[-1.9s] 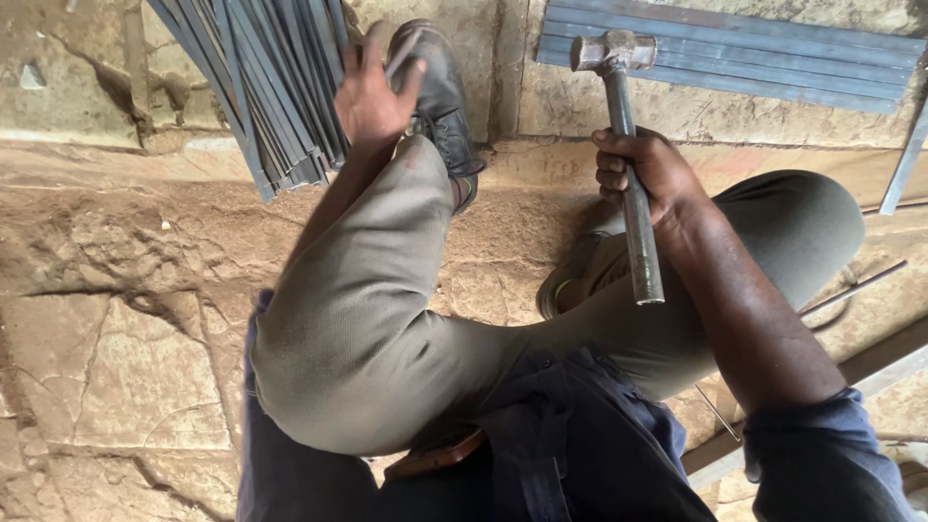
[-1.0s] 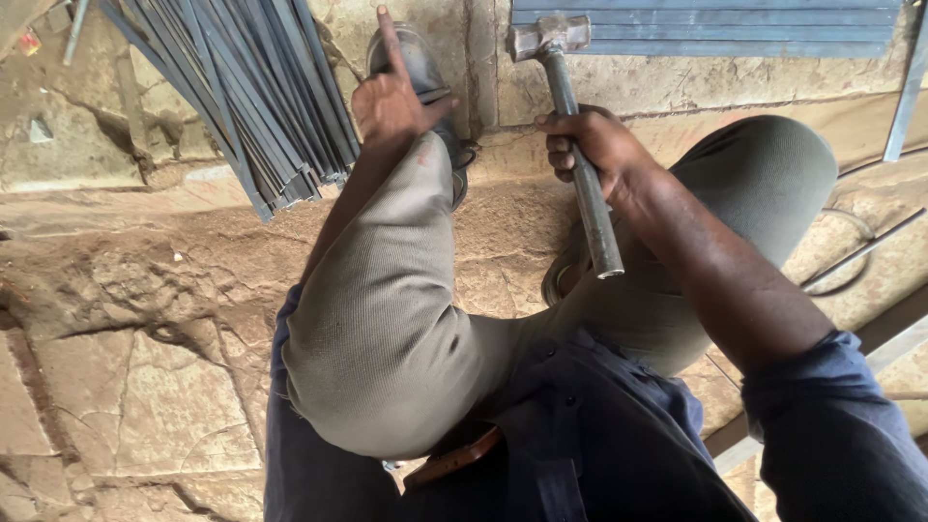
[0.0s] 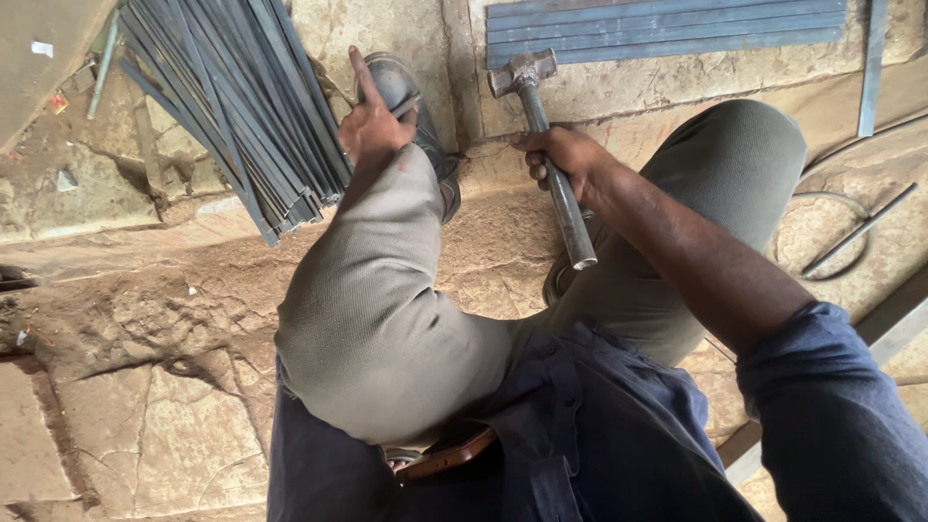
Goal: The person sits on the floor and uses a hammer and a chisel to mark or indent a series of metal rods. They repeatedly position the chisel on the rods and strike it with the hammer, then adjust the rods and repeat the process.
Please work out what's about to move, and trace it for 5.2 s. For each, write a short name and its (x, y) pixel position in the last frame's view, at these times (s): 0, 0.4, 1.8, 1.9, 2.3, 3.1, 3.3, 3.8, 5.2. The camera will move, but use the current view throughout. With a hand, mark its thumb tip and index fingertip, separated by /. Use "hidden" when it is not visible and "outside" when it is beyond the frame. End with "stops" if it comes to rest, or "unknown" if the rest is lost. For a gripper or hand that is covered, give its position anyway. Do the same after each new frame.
metal-handled hammer: (542, 136) (546, 139) (539, 178) (541, 185) (531, 189) (533, 191) (533, 191) (534, 193) (535, 198)
small steel chisel: (403, 107) (379, 107) (410, 4) (420, 8) (432, 26) (440, 26) (440, 26) (439, 27) (452, 13)
left hand: (412, 109)/(342, 55) (399, 102)/(343, 67) outside outside (446, 18)/(433, 18) (459, 22)/(440, 18) (458, 23)/(439, 19) (456, 23)/(437, 18) (471, 16)/(459, 5)
right hand: (517, 141)/(523, 146) (523, 144)/(525, 148) (525, 188)/(525, 188) (528, 195)/(528, 193) (517, 165)/(515, 166) (508, 174)/(508, 168) (510, 175)/(509, 168) (512, 179)/(513, 168) (511, 182)/(517, 178)

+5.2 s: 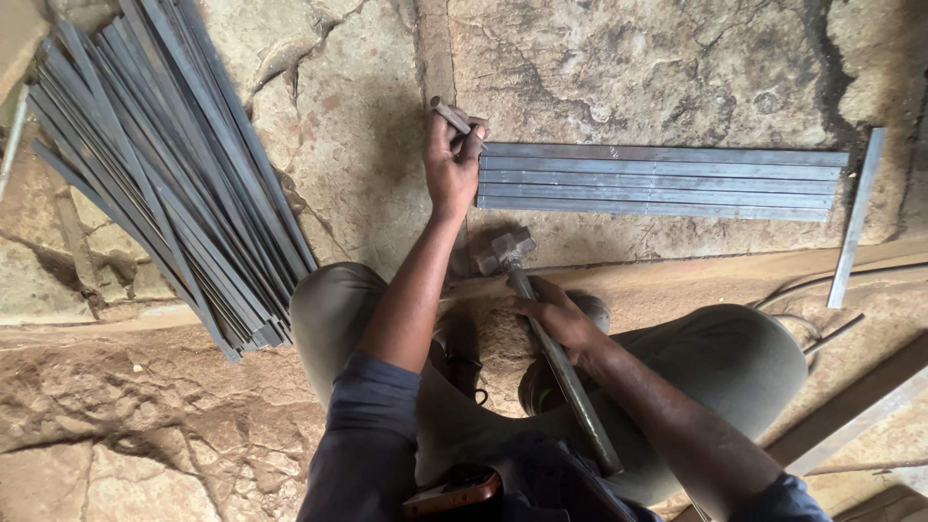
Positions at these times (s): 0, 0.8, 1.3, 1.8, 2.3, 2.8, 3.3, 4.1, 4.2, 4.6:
metal-handled hammer: (535, 316) (819, 278) (584, 213) (515, 306) (510, 306) (510, 305) (513, 304) (574, 189) (578, 213) (537, 296)
small steel chisel: (458, 123) (486, 130) (486, 136) (440, 127) (443, 132) (445, 133) (458, 134) (488, 145) (486, 146) (441, 124)
left hand: (479, 128)/(467, 117) (496, 128)/(492, 120) (486, 132)/(487, 122) (458, 129)/(447, 121) (463, 133)/(451, 126) (465, 134)/(452, 125) (479, 138)/(471, 131) (495, 141)/(497, 129) (489, 137)/(492, 126) (463, 128)/(451, 119)
right hand: (514, 304)/(515, 284) (748, 340)/(801, 264) (549, 217)/(559, 215) (487, 305)/(498, 295) (484, 310)/(493, 301) (480, 309)/(495, 301) (485, 307)/(493, 297) (545, 198)/(562, 211) (547, 216)/(562, 237) (512, 280)/(521, 290)

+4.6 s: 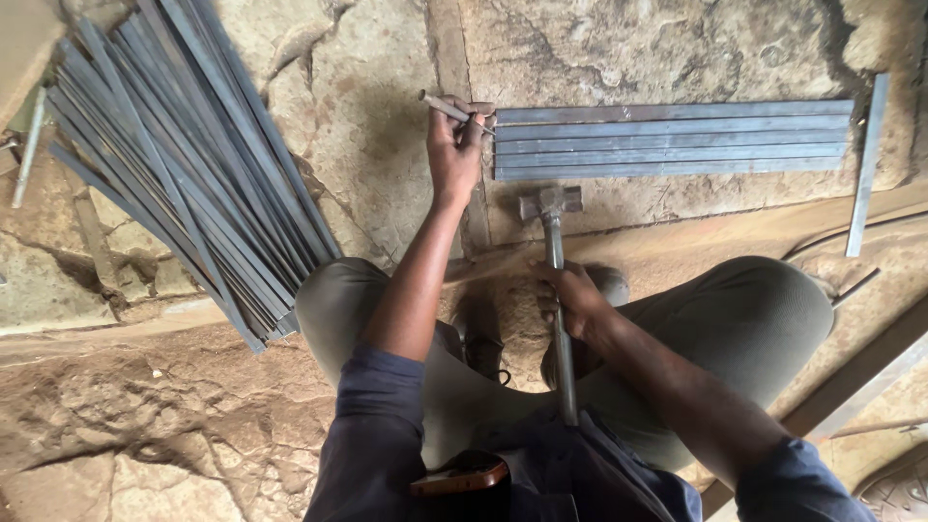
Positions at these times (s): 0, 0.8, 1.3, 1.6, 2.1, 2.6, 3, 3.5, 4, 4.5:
metal-handled hammer: (558, 278) (551, 268) (551, 268) (551, 269) (552, 266) outside (587, 241) (557, 260) stops
small steel chisel: (457, 113) (464, 126) (466, 127) (467, 127) (478, 127) (505, 153) (499, 148) (453, 123) (457, 126) (458, 130)
left hand: (478, 116)/(466, 108) (482, 132)/(470, 118) (482, 132)/(474, 121) (483, 134)/(475, 121) (496, 136)/(489, 127) (508, 146)/(514, 133) (504, 142)/(504, 140) (473, 126)/(465, 121) (475, 131)/(469, 126) (475, 134)/(469, 128)
right hand: (533, 263)/(542, 274) (526, 249)/(536, 261) (526, 250)/(537, 262) (526, 251)/(537, 263) (529, 246)/(537, 260) (791, 225)/(757, 196) (557, 236)/(570, 255) (533, 244)/(544, 259) stops

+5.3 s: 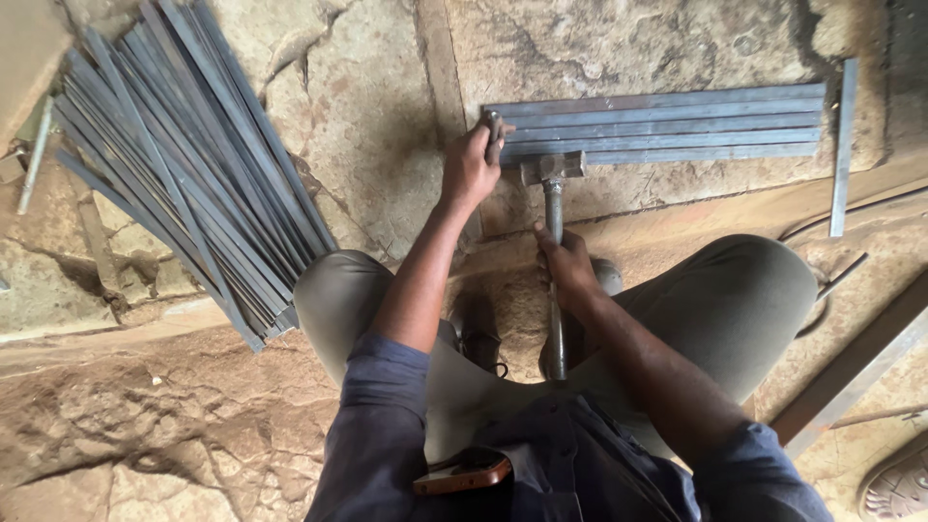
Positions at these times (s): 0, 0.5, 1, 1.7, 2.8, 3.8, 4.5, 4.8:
metal-handled hammer: (554, 244) (799, 152) (553, 278) (539, 278) (533, 265) stops
small steel chisel: (493, 135) (504, 143) (427, 102) (402, 140) (409, 158) stops
short flat steel strip: (844, 148) (844, 148) (844, 148) (844, 148) (844, 148) (832, 118) (751, 190) (689, 194)
left hand: (499, 139)/(503, 128) (504, 137)/(509, 119) (454, 105)/(445, 98) (401, 152)/(387, 137) (486, 156)/(461, 120) (517, 155)/(496, 112) (523, 154)/(512, 102) (536, 160)/(522, 89)
right hand: (537, 226)/(538, 244) (684, 186)/(650, 171) (528, 277)/(535, 285) (522, 281)/(526, 257) (534, 262)/(548, 233) (819, 150)/(868, 141) (765, 238)/(760, 212) (702, 269)/(700, 245)

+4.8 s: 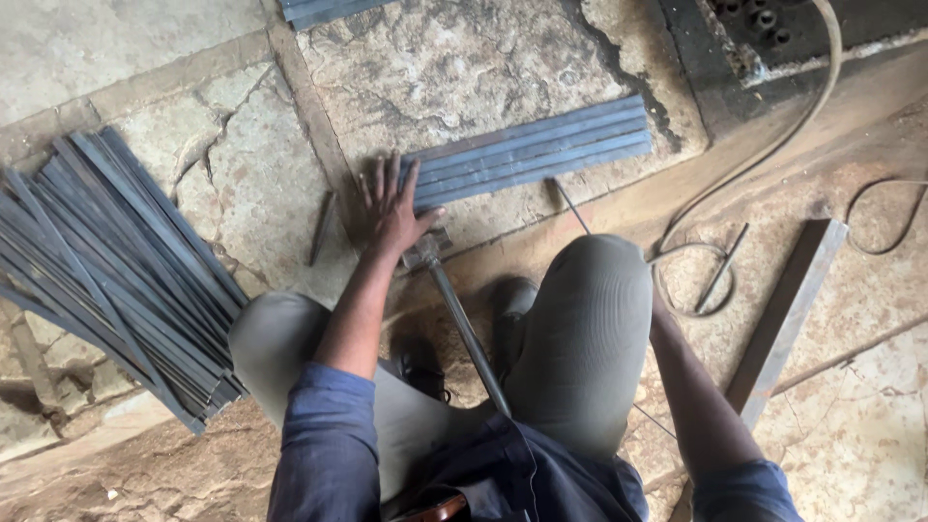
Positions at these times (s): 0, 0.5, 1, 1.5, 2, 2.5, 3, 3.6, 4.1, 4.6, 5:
metal-handled hammer: (452, 307) (452, 307) (452, 307) (452, 307) (452, 307) (452, 307) (459, 297) (451, 303) (450, 371) (465, 385) (464, 409)
set of five flat steel bars: (519, 154) (440, 17) outside stops
short flat steel strip: (577, 215) (510, 79) (477, 66) (522, 72) (665, 86) (636, 90) (654, 54) (635, 123) stops
left hand: (443, 212)/(415, 157) (374, 67)/(318, 39) (361, 176)/(313, 131) (396, 217)/(358, 183) (403, 226)/(372, 191) (422, 253)/(401, 239) (472, 296)/(446, 288) (454, 287)/(443, 281) (248, 353)/(213, 349) (284, 393)/(281, 398) (296, 374)/(290, 381)
right hand: (606, 274)/(601, 254) (516, 100)/(513, 85) (478, 79)/(476, 69) (540, 103)/(533, 99) (670, 137)/(668, 124) (667, 135)/(668, 116) (631, 98)/(636, 66) (455, 296)/(450, 285) (461, 384)/(453, 358) (471, 385)/(465, 361) (461, 368)/(453, 343)

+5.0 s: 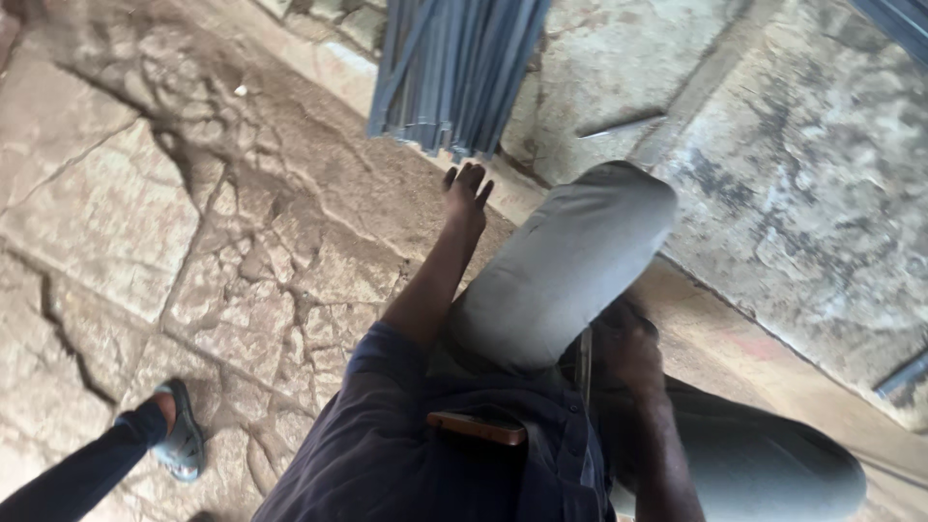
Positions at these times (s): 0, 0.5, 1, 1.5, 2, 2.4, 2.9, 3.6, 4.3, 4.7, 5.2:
metal-handled hammer: (584, 355) (577, 357) (581, 365) (586, 359) (585, 357) (580, 359) (581, 355) (578, 355) (581, 378) (586, 368) (668, 401)
small bunch of flat steel bars: hidden hidden hidden (523, 79) (523, 79) (523, 79) (522, 74) (536, 40) (548, 39) (572, 36) (841, 182)
left hand: (472, 173)/(453, 169) (479, 168)/(467, 159) (489, 168)/(479, 156) (500, 174)/(498, 161) (480, 168)/(475, 152) (476, 158)/(478, 155) (483, 155)/(484, 154) (513, 143)/(501, 147) (537, 125)/(555, 135) (552, 124)/(561, 126) (597, 221)/(620, 217)
right hand: (601, 328)/(614, 307) (599, 326)/(606, 307) (601, 322)/(607, 307) (602, 322)/(608, 306) (604, 317)/(609, 301) (603, 318)/(609, 303) (600, 314)/(609, 299) (598, 316)/(607, 302) (603, 339)/(606, 324) (591, 324)/(600, 309) (749, 292)/(749, 267)

